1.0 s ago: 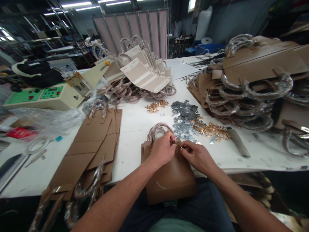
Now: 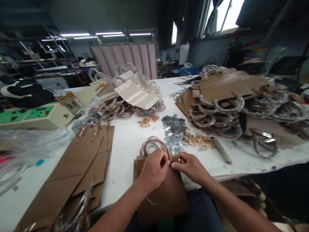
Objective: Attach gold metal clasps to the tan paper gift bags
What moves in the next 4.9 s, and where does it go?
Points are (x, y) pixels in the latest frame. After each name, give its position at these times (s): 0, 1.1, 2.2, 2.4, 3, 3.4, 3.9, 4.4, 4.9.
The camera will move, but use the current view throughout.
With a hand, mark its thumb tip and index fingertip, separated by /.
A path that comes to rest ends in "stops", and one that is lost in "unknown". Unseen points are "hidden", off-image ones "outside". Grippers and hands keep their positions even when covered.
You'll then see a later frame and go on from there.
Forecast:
tan gift bag with cream lining: (162, 189) (155, 172) (159, 182) (159, 182) (159, 182) (159, 182) (159, 182) (159, 182) (157, 193)
gold metal clasp: hidden hidden (147, 201) (150, 204) (156, 213) (157, 216) (159, 220) (157, 201) (151, 181)
left hand: (167, 161)/(166, 162) (141, 177)/(136, 165) (144, 208)/(145, 203) (146, 214)/(149, 209) (152, 217)/(156, 215) (154, 220)/(157, 219) (156, 228)/(161, 229) (152, 209)/(153, 204) (146, 179)/(136, 164)
right hand: (172, 164)/(174, 164) (146, 129)/(146, 124) (148, 207)/(150, 204) (152, 209)/(154, 205) (156, 219)/(161, 218) (161, 223)/(162, 223) (160, 214)/(162, 223) (155, 207)/(153, 195) (150, 185)/(148, 179)

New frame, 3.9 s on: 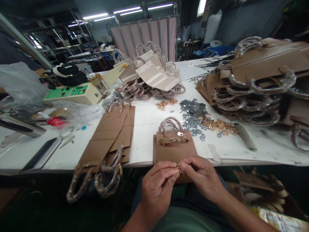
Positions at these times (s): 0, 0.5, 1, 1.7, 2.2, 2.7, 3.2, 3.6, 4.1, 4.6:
tan gift bag with cream lining: (175, 152) (175, 152) (173, 159) (177, 156) stops
gold metal clasp: (179, 169) (176, 159) (170, 147) (177, 138) stops
left hand: (176, 174)/(181, 174) (171, 164)/(172, 161) (164, 147)/(156, 134) (162, 135)/(167, 133) (160, 136)/(168, 134) stops
right hand: (180, 165)/(180, 172) (174, 162)/(171, 156) (169, 149)/(167, 145) (182, 139)/(176, 135) (180, 140)/(175, 137) (178, 139)/(173, 138) (178, 136)/(174, 136) (178, 137)/(173, 137) (178, 140)/(173, 139) (179, 140)/(175, 139)

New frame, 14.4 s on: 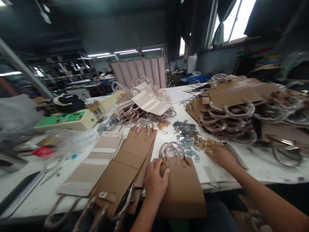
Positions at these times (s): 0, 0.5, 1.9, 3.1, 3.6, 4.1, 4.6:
tan gift bag with wrapped handles: (181, 187) (181, 192) (177, 193) (173, 202) (171, 196) (169, 190) (179, 182)
left hand: (167, 170)/(162, 162) (169, 169)/(166, 166) (160, 170)/(162, 170) (165, 177)/(168, 177) unknown

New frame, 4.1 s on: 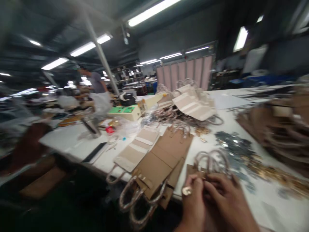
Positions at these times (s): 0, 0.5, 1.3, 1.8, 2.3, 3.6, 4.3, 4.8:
tan gift bag with wrapped handles: (210, 200) (222, 197) (224, 204) (224, 208) (222, 210) (218, 204) (227, 210) (228, 213)
gold metal clasp: hidden hidden (259, 170) (256, 188) (227, 183) hidden (248, 181) (246, 182)
left hand: (201, 179)/(202, 180) (204, 169)/(200, 169) (228, 181)/(229, 174) (232, 176)/(234, 171) (233, 175)/(232, 176) (306, 204)/(268, 168) (242, 188)/(233, 169) (240, 188)/(230, 173)

